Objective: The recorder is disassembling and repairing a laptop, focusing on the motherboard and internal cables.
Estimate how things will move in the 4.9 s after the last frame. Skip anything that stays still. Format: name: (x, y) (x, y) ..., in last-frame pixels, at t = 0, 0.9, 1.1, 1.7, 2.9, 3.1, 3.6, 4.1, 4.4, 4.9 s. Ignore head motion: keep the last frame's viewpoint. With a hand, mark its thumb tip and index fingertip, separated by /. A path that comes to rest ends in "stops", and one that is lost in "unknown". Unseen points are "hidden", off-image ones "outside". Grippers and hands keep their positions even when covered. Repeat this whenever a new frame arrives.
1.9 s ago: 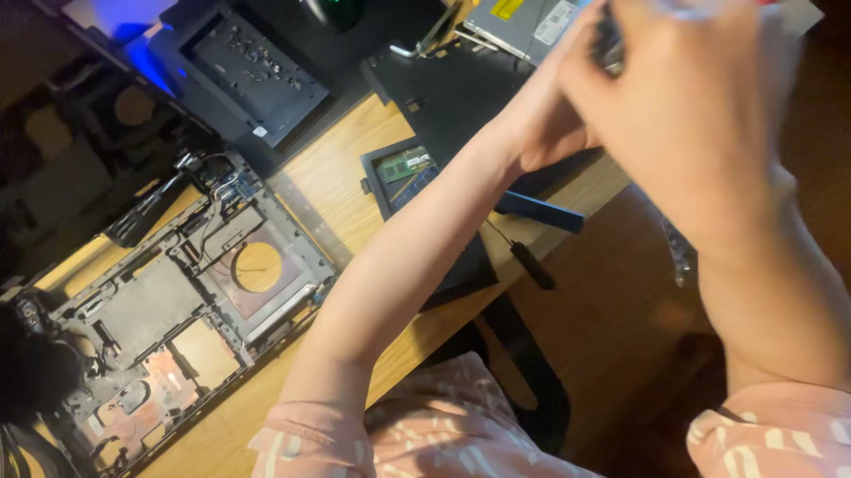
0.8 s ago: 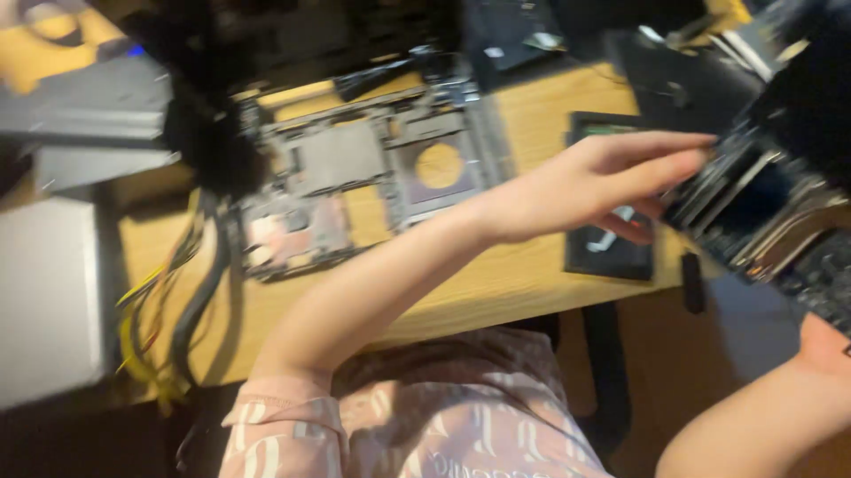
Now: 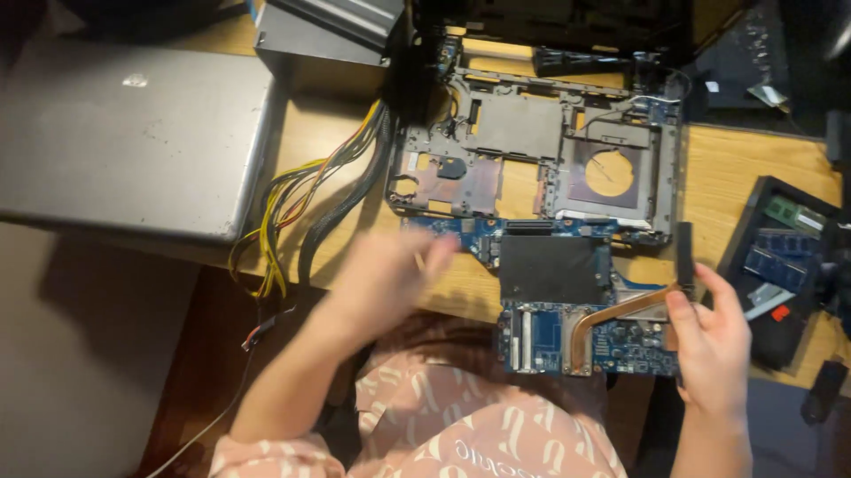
blue laptop motherboard with copper heat pipe: (565, 295) (556, 270) (555, 271) (586, 234) (592, 244) (592, 221) (598, 207) stops
black power supply with cable bundle: (326, 46) (337, 14) (396, 3) (363, 29) (346, 32) (338, 35) (334, 23) (353, 4) (351, 10) (344, 7)
long black laptop battery: (339, 13) (339, 13) (339, 13) (339, 13) (339, 13) (339, 13) (339, 13) outside outside outside
left hand: (452, 235)/(436, 248) (436, 24)/outside (410, 26)/outside (314, 68)/(286, 16) (323, 88)/(301, 65) (316, 90)/(300, 65) (308, 73)/(285, 54) (318, 52)/(284, 38) (317, 55)/(287, 30) (310, 45)/(289, 21)
right hand: (675, 295)/(693, 266) (660, 284)/(686, 261) (661, 287)/(681, 266) (692, 225)/(701, 199) (686, 189)/(708, 173) (703, 179)/(717, 168) (497, 116)/(536, 1) (398, 73)/outside (391, 60)/outside (389, 60)/outside

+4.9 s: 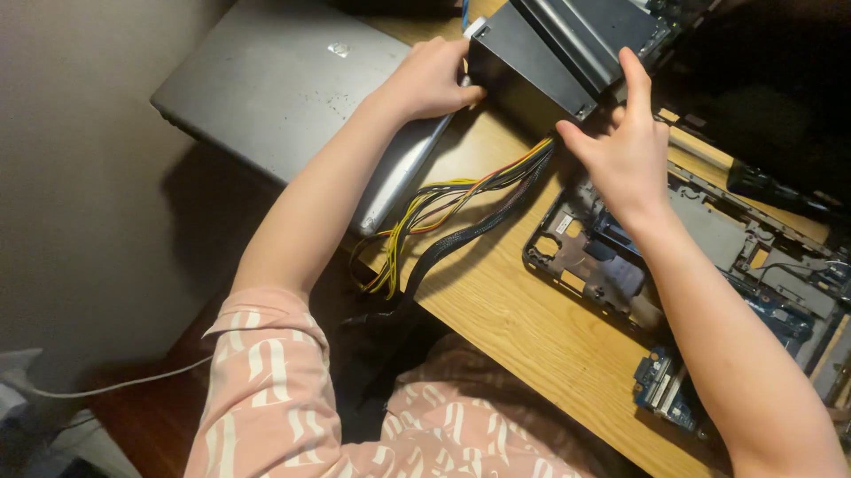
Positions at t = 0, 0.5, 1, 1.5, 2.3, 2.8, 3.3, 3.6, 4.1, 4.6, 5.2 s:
black power supply with cable bundle: (539, 73) (536, 61) (528, 59) (533, 54) (532, 52) (526, 54) (516, 45) (509, 66) stops
long black laptop battery: (578, 37) (584, 34) (543, 13) (552, 16) (574, 34) (570, 42) (566, 43) (548, 36) stops
closed silver HP laptop: (293, 106) (293, 106) (293, 106) (293, 106) (293, 106) (293, 106) (293, 106) (293, 106) (305, 97) (302, 103) (368, 161)
left hand: (482, 93)/(470, 67) (492, 97)/(468, 41) (484, 39)/(465, 14) (491, 93)/(485, 1) (437, 40)/outside (449, 54)/(447, 15) (434, 41)/(430, 26) (318, 95)/(303, 64) (234, 102)/(191, 107) (225, 118)/(189, 104) (422, 223)/(418, 186)
right hand: (564, 130)/(631, 47) (556, 116)/(627, 35) (554, 94)/(602, 59) (538, 101)/(597, 46) (544, 94)/(611, 48) (544, 105)/(609, 59) (533, 87)/(603, 39) (552, 113)/(637, 41) (384, 115)/(426, 136) (393, 139)/(424, 151) (538, 220)/(542, 186)

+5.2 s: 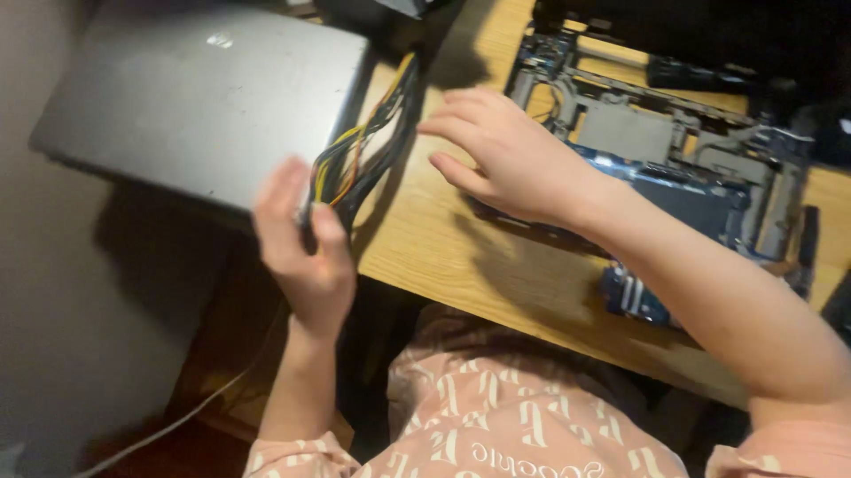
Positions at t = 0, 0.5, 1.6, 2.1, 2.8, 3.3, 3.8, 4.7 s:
blue laptop motherboard with copper heat pipe: (685, 226) (651, 223) (640, 222) (629, 220) (611, 217) (617, 210) (622, 222) (643, 222)
left hand: (322, 205)/(300, 169) (605, 300)/(618, 244) (608, 305)/(610, 221) (594, 293)/(599, 210) (585, 252)/(591, 204) (592, 259)/(598, 212) (582, 264)/(597, 230) (631, 286)/(653, 267)
right hand: (434, 162)/(428, 126) (665, 319)/(691, 247) (755, 272)/(754, 246) (683, 283)/(717, 235) (707, 265)/(730, 236) (702, 256)/(728, 228) outside (804, 307)/(833, 291)

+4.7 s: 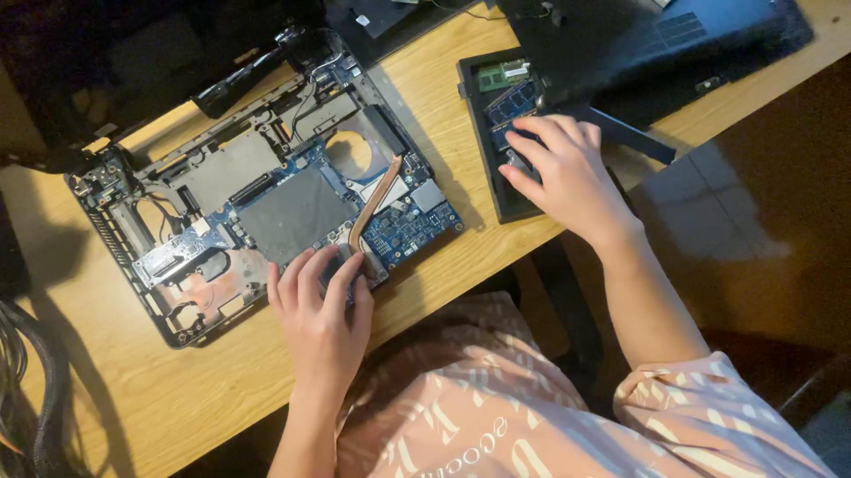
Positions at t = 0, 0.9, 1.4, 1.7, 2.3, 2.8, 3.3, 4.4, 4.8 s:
L-shaped metal wrench: hidden hidden hidden hidden outside outside outside (290, 211) (332, 227)
yellow-handled screwdriver: hidden hidden hidden hidden hidden hidden hidden (306, 274) (334, 305)
slim silver metal tool: hidden hidden hidden hidden hidden hidden hidden (328, 205) (374, 240)
left hand: (359, 280)/(354, 257) (389, 242)/(393, 210) (437, 277)/(446, 249) (438, 275)/(446, 247) (443, 280)/(452, 254) (441, 279)/(449, 251) (340, 264)/(338, 230) (355, 265)/(340, 242) (373, 274)/(380, 248)

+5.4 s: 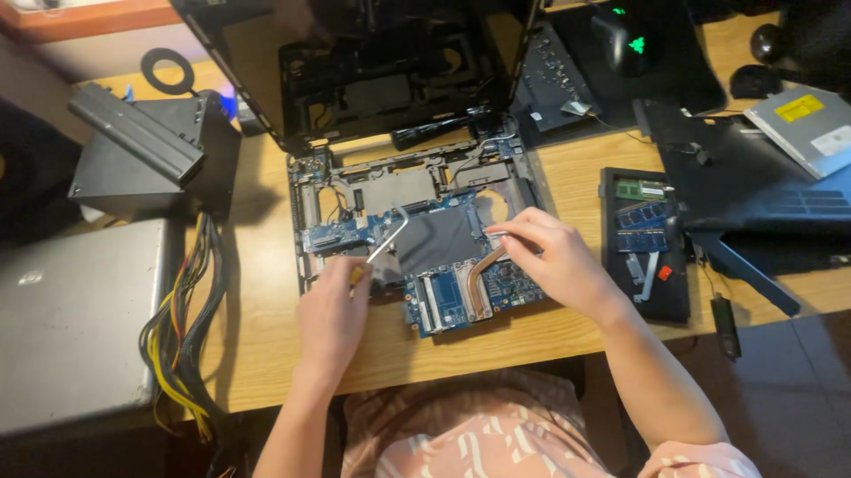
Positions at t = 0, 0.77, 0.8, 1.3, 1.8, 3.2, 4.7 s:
L-shaped metal wrench: (390, 236) (312, 236) (311, 235) (250, 265) stops
yellow-handled screwdriver: (358, 274) (299, 277) (299, 278) (403, 296) (391, 280) (402, 274) (299, 247)
slim silver metal tool: (499, 235) (581, 237) (583, 239) (547, 234) (556, 242) (517, 254) (548, 198)
left hand: (371, 273)/(362, 265) (312, 267)/(297, 254) (312, 268)/(296, 253) (415, 290)/(406, 279) (419, 282)/(398, 266) (427, 283)/(428, 272) (301, 241)/(305, 233)
right hand: (504, 241)/(491, 229) (566, 237)/(567, 223) (564, 240)/(566, 225) (540, 244)/(549, 217) (541, 248)/(552, 221) (522, 260)/(509, 249) (524, 225)/(534, 208)

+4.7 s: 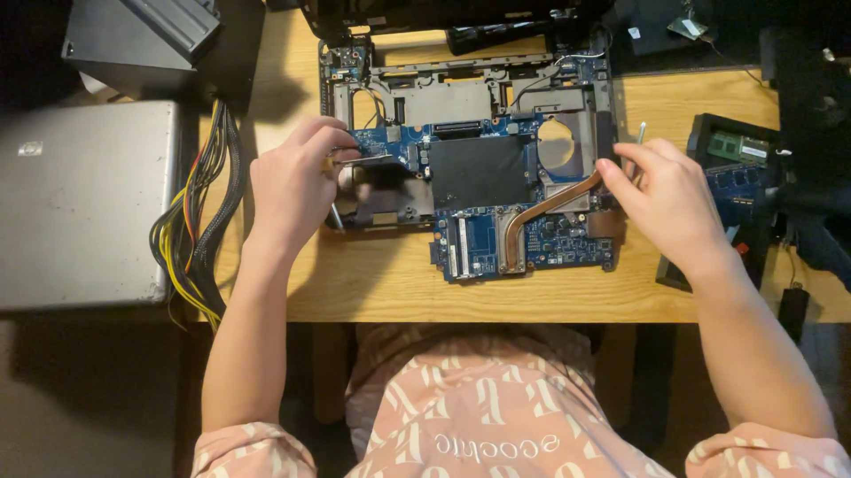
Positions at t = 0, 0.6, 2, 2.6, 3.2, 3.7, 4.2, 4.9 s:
blue laptop motherboard with copper heat pipe: (489, 197) (475, 163) (462, 171) stops
yellow-handled screwdriver: (339, 162) (333, 106) (380, 198) (436, 191) (426, 200) (433, 195) (433, 203) hidden
slim silver metal tool: (640, 139) hidden (654, 92) (524, 190) (520, 198) (526, 197) (530, 200) (553, 165)
left hand: (342, 156)/(347, 146) (330, 106)/(326, 100) (396, 191)/(394, 164) (441, 199)/(455, 177) (425, 219)/(458, 196) (421, 217)/(460, 192) (426, 221)/(460, 201) (398, 162)/(404, 147)
right hand: (602, 169)/(617, 150) (578, 121)/(604, 132) (649, 123)/(639, 114) (540, 196)/(529, 184) (530, 206)/(528, 196) (531, 201)/(528, 191) (533, 211)/(529, 199) (549, 179)/(542, 165)

